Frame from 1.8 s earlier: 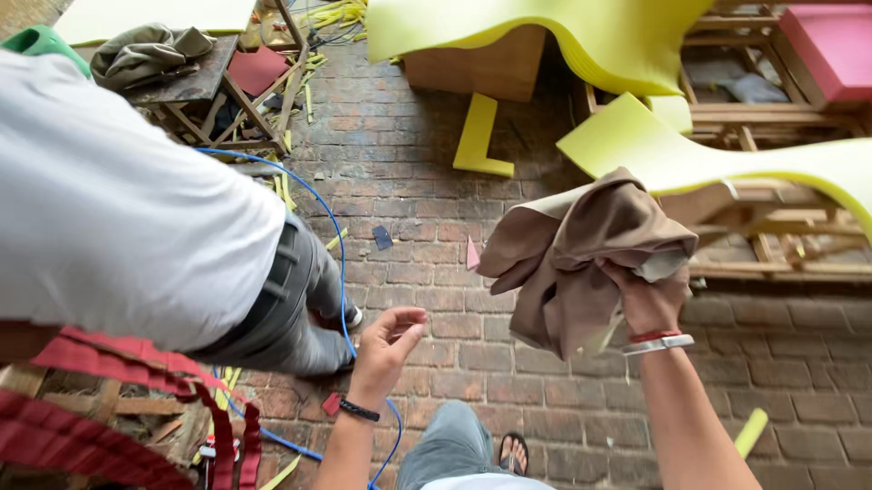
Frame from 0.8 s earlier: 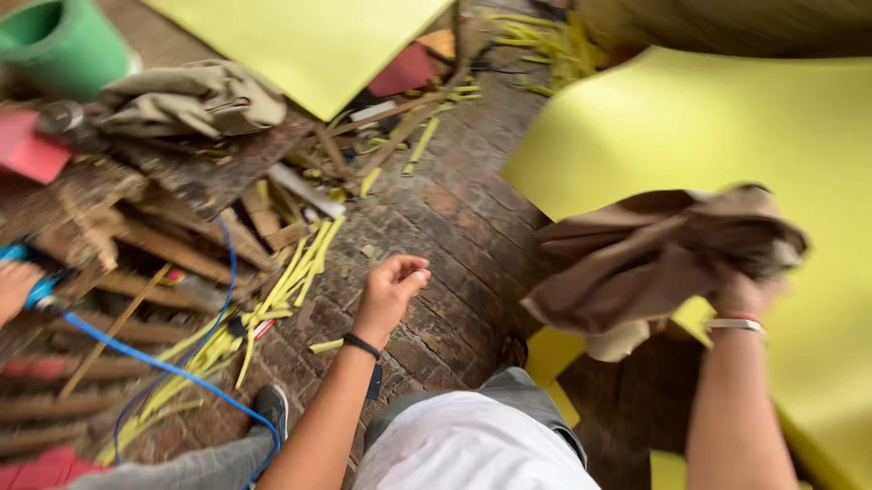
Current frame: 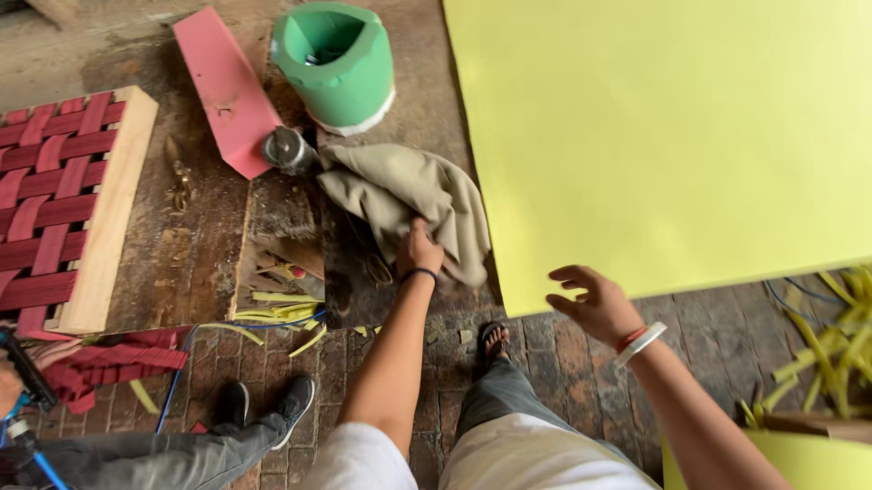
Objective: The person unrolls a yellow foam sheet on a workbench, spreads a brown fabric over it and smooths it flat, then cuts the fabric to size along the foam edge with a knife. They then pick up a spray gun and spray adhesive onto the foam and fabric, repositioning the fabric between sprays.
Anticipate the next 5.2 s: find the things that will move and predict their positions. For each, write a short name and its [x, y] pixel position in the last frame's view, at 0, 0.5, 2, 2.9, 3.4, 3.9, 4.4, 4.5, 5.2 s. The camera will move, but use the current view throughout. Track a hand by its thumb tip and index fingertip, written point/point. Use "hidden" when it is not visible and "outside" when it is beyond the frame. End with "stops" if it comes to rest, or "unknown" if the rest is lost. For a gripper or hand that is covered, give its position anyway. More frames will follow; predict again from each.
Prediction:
long brown fabric panel: [406, 201] [402, 199] [766, 146] [776, 95] [759, 118] [731, 142] [702, 186] [701, 186] [727, 166]
left hand: [441, 239]/[427, 220] [387, 183]/[371, 172] [540, 219]/[492, 213] [490, 111]/[489, 128] [486, 195]/[480, 203] [485, 222]/[484, 226] [491, 264]/[476, 270] [486, 268]/[474, 274] [485, 278]/[469, 282]
right hand: [550, 298]/[554, 277] [451, 249]/[452, 199] outside outside outside [775, 190]/[767, 194] [786, 252]/[788, 252] [793, 254]/[794, 258] [789, 278]/[800, 284]

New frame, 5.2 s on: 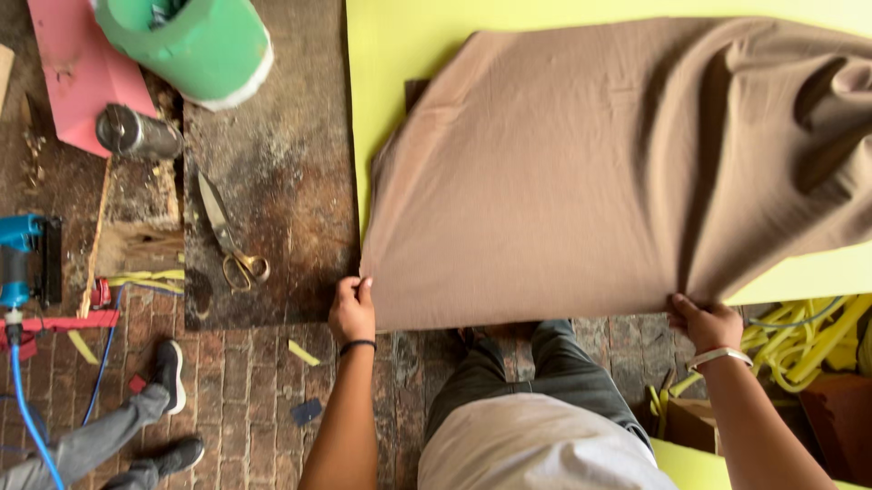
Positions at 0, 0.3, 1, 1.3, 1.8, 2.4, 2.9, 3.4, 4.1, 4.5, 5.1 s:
long brown fabric panel: [627, 174] [634, 173] [538, 156] [497, 155] [527, 169] [596, 180] [615, 159] [607, 171] [607, 161] [569, 183] [562, 207]
left hand: [369, 276]/[354, 278] [360, 238]/[351, 233] [381, 85]/[369, 88] [354, 58]/[341, 51] [386, 215]/[371, 209] [371, 274]/[362, 285] [339, 237]/[347, 246] [337, 241]/[342, 247] [394, 270]/[382, 255] [502, 203]/[496, 162] [468, 101]/[440, 65]
right hand: [678, 294]/[689, 299] [691, 242]/[711, 242] [475, 72]/[478, 63] [463, 66]/[475, 60] [504, 181]/[502, 156] [679, 270]/[685, 282] [568, 265]/[555, 280] [630, 239]/[629, 245] [610, 270]/[615, 280] [623, 292]/[625, 304] [635, 311]/[628, 326]

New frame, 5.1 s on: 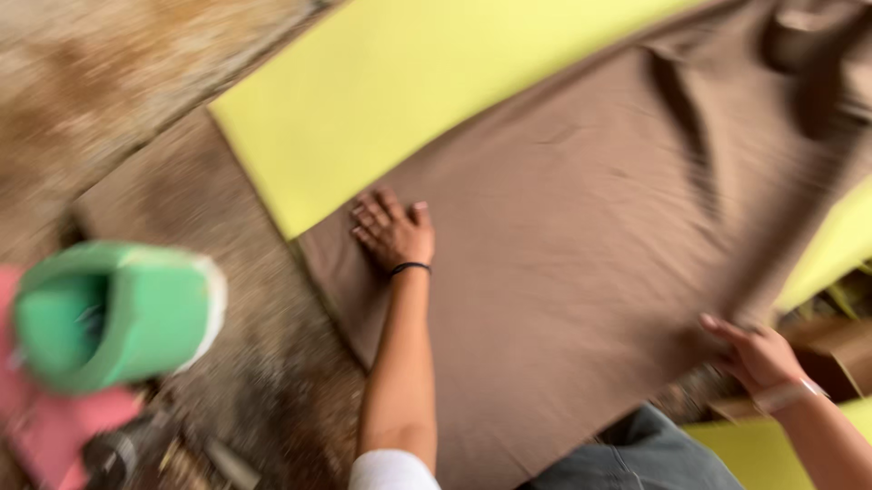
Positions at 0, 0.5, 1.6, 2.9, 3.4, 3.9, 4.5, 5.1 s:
long brown fabric panel: [572, 252] [611, 197] [644, 174] [779, 35] [749, 57] [813, 35] [667, 162] [561, 179]
left hand: [424, 202]/[378, 184] [703, 278]/[676, 232] [835, 6]/[825, 3] outside outside outside [760, 303]/[748, 299] [513, 326]/[481, 361]
right hand: [704, 314]/[704, 326] [831, 240]/[828, 233] outside outside outside [745, 48]/[706, 8] [681, 304]/[623, 307] [569, 215]/[526, 192]

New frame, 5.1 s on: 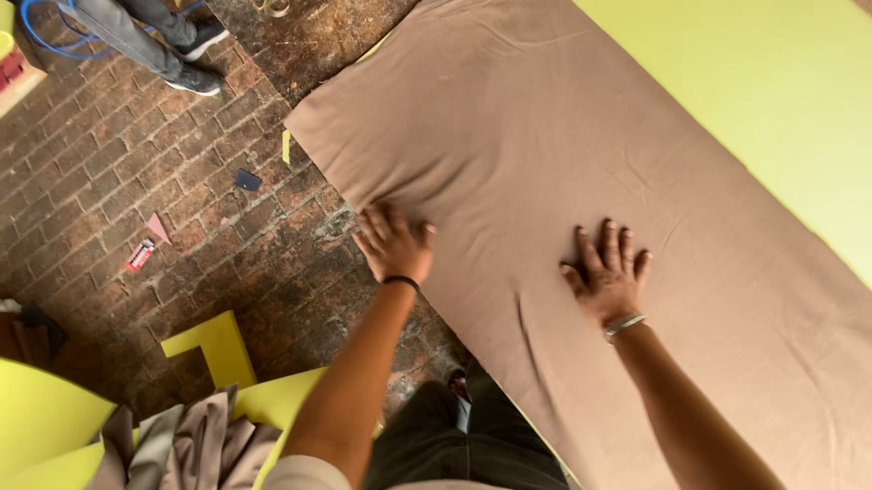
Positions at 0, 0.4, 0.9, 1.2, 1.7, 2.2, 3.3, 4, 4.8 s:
long brown fabric panel: [599, 231] [549, 176] [511, 139] [507, 129] [516, 85] [516, 85] [696, 355] [624, 299] [568, 300]
large yellow foam sheet: [763, 95] [763, 95] [763, 95] [763, 95] [763, 95] [763, 95] [660, 18] [818, 106] [700, 16]
left hand: [447, 220]/[412, 194] [437, 201]/[418, 162] [441, 125]/[449, 85] [379, 58]/[378, 24] [389, 128]/[394, 99] [374, 118]/[369, 86] outside [363, 37]/[377, 45] [507, 43]/[498, 24]
right hand: [559, 260]/[580, 218] [493, 169]/[505, 126] [467, 47]/[499, 11] [480, 9]/outside [411, 66]/[439, 30] [470, 182]/[507, 153] [512, 317]/[528, 305] [354, 228]/[357, 211] [455, 111]/[474, 116]

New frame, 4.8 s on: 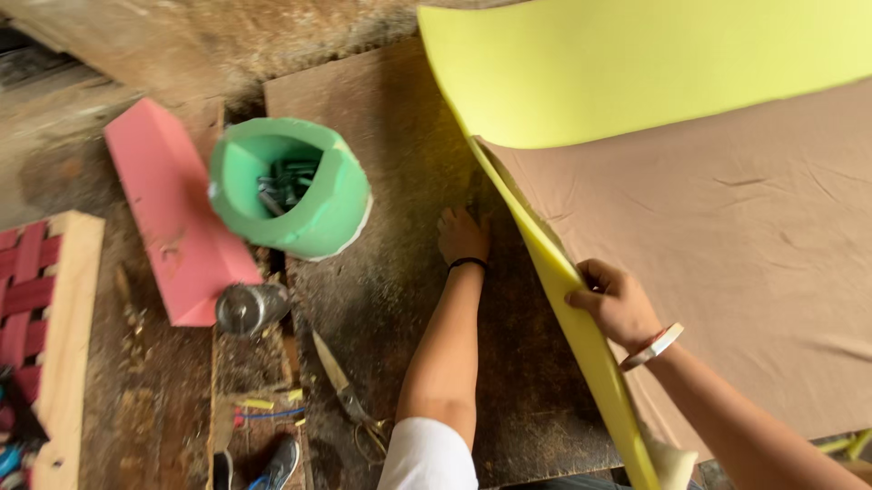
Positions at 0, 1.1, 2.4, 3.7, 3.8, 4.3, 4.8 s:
large yellow foam sheet: [647, 75] [782, 57] stops
long thin metal blade: hidden [564, 143] [593, 146] [870, 98] [826, 110] outside outside
left hand: [488, 214]/[462, 213] [551, 225]/[520, 194] [478, 203]/[436, 189] [760, 171]/[705, 156] [864, 175]/[806, 145] outside outside
right hand: [571, 298]/[572, 281] [645, 180]/[628, 176] [665, 122]/[646, 121] outside outside outside outside

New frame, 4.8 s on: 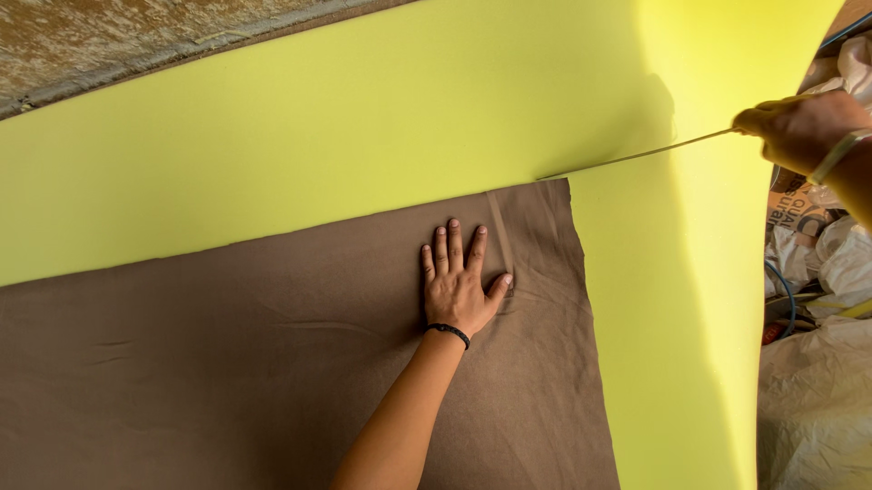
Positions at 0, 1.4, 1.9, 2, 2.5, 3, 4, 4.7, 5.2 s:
long brown fabric panel: [313, 361] [313, 361] [313, 361] [313, 361] [313, 361] [313, 361] [277, 338] [288, 352] [339, 335]
long thin metal blade: [640, 154] [578, 293] [593, 404] [588, 385] outside [567, 400] [201, 343] [176, 354] [327, 346]
left hand: [506, 275]/[477, 227] [552, 231]/[547, 191] [562, 245]/[549, 198] [556, 327]/[550, 269] [552, 466]/[562, 418] [369, 439]/[345, 403] [34, 411]/outside outside outside
right hand: [749, 130]/[725, 121] [594, 368]/[597, 348] outside/[617, 470] [606, 476]/[611, 457] outside outside/[582, 489] [210, 404]/[230, 392] [181, 415]/[197, 406] [324, 404]/[343, 390]

